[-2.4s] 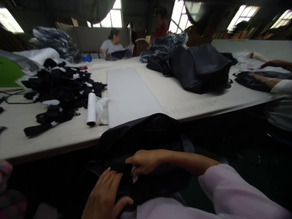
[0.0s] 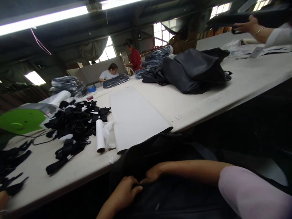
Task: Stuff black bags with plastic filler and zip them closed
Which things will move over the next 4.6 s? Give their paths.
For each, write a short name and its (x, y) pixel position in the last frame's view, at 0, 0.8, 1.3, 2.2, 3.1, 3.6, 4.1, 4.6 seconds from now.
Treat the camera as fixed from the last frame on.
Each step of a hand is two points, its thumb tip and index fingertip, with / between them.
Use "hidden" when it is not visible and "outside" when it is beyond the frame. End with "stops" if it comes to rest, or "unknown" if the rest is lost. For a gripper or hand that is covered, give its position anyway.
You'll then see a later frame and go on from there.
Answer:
black zippered bag: (164, 179) (169, 184) (158, 154) (156, 168) stops
roll of white plastic bags: (100, 136) (100, 136) (100, 136) (89, 128) (99, 155) (100, 157) (84, 163) (96, 168)
left hand: (140, 187)/(140, 188) (132, 171)/(136, 172) unknown
right hand: (137, 184)/(147, 185) (157, 195)/(150, 192) (147, 189)/(147, 191) (103, 129)/(111, 123) (118, 100)/(114, 103) unknown

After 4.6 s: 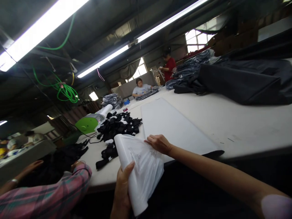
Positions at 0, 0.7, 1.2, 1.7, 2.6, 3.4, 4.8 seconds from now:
roll of white plastic bags: (130, 175) (135, 178) (110, 170) (109, 157) (112, 156) (130, 142) (128, 142)
left hand: (133, 161)/(134, 158) (151, 167)/(136, 168) (119, 161)/(107, 166) (117, 149)/(114, 152) (120, 151)/(118, 151) (135, 144)/(128, 143) (133, 141)/(126, 143)
right hand: (144, 141)/(149, 144) (141, 132)/(145, 134) (140, 130)/(149, 133) (148, 151)/(143, 140) (155, 145)/(151, 145) (160, 161)/(156, 163) (172, 130)/(167, 130)

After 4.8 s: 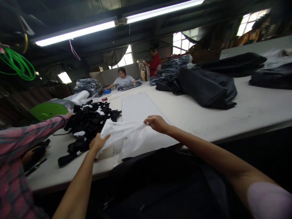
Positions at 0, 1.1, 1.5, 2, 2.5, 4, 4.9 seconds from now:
black zippered bag: (167, 186) (167, 186) (167, 186) (167, 186) (157, 201) (159, 212) (151, 188)
roll of white plastic bags: (103, 135) (104, 134) (110, 138) stops
thin white plastic filler bag: (139, 131) (173, 126) (170, 133) (159, 156) (166, 163) hidden hidden
left hand: (109, 135)/(101, 136) (110, 132)/(100, 132) (155, 142)/(145, 122) (145, 166)/(144, 161) (140, 191)/(136, 173) outside (128, 181)/(128, 180)
right hand: (149, 124)/(145, 124) (174, 111)/(171, 115) (161, 117)/(166, 129) (158, 157)/(154, 155) (166, 166)/(161, 165) (160, 184)/(162, 187) (209, 164)/(209, 165)

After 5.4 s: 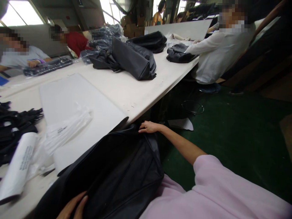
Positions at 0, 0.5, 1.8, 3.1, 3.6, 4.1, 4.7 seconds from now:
black zippered bag: (109, 176) (110, 182) (111, 199) (102, 194) (103, 190) (102, 199) (112, 203)
right hand: (139, 132)/(141, 133) (145, 135)/(145, 133) (129, 149)/(138, 147) (131, 130)/(138, 131) (113, 137)/(119, 137) outside (116, 193)/(98, 173)

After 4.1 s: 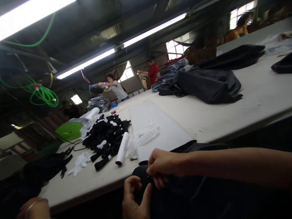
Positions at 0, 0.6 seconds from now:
black zippered bag: (182, 186) (180, 212)
right hand: (150, 178)/(153, 180) (183, 206)/(165, 177)

